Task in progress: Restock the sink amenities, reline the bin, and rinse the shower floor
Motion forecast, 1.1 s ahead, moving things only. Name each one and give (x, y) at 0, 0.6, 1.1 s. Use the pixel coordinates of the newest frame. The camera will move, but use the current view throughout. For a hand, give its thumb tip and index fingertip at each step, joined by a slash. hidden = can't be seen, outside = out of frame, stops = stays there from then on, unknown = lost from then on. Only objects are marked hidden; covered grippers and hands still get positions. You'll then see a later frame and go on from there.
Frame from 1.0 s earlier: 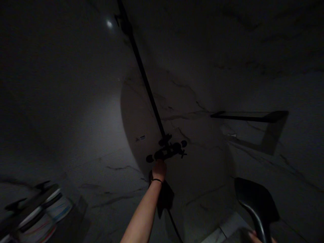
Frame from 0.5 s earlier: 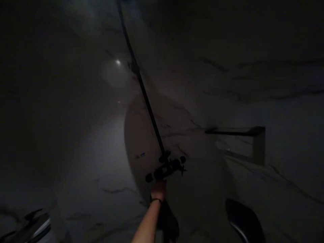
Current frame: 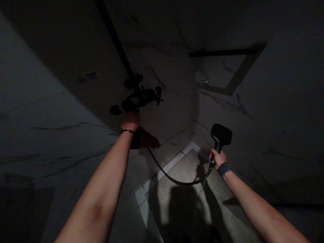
black handheld shower head: (220, 137) (208, 126) (206, 123)
dark red cloth: (143, 140) (143, 141) (138, 151)
left hand: (139, 113)/(134, 118) (139, 113)/(133, 118) (141, 130)/(132, 129)
right hand: (209, 150)/(213, 152) (195, 130)/(197, 133) (191, 128)/(194, 130)

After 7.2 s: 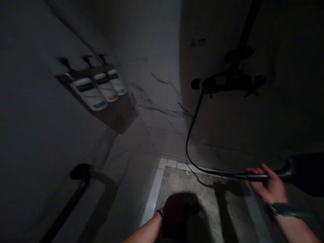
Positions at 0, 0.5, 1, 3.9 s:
black handheld shower head: (301, 171) hidden hidden (291, 184)
dark red cloth: hidden (80, 203) (95, 191) (166, 205)

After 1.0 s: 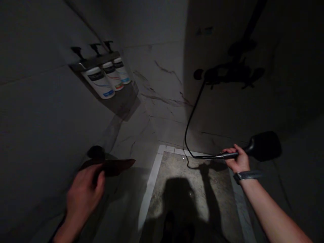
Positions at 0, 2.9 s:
dark red cloth: (110, 167) (170, 178)
left hand: (108, 172)/(108, 165) (227, 166)/(221, 166)

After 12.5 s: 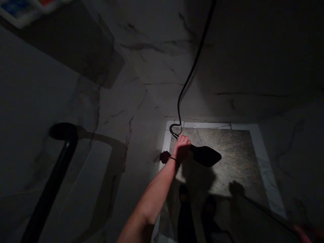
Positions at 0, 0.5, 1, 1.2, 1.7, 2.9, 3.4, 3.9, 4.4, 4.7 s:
black handheld shower head: (202, 155) (283, 137) (312, 106) outside outside (321, 105) outside outside outside outside
left hand: (188, 144)/(188, 145) (245, 124)/(246, 121) (191, 116)/(193, 118) (202, 109)/(204, 112) (248, 122)/(240, 122) (240, 112)/(236, 115) (246, 117)/(236, 123) (246, 116)/(234, 122) (245, 119)/(238, 117) (241, 123)/(232, 125)

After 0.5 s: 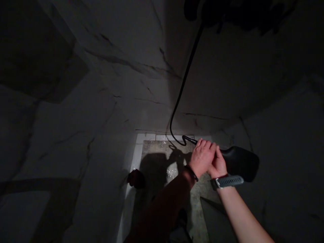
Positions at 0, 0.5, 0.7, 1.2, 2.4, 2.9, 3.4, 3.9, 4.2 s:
black handheld shower head: (235, 162) (247, 141) (251, 133) (253, 128) (251, 142) (259, 136) (260, 135) (261, 140) (263, 139)
left hand: (213, 151)/(213, 148) (170, 140)/(171, 142) (180, 135)/(181, 138) (215, 150)/(209, 149) (209, 140)/(205, 142) (214, 147)/(207, 151) (215, 147)/(207, 151) (212, 147)/(207, 144) (211, 152)/(205, 152)

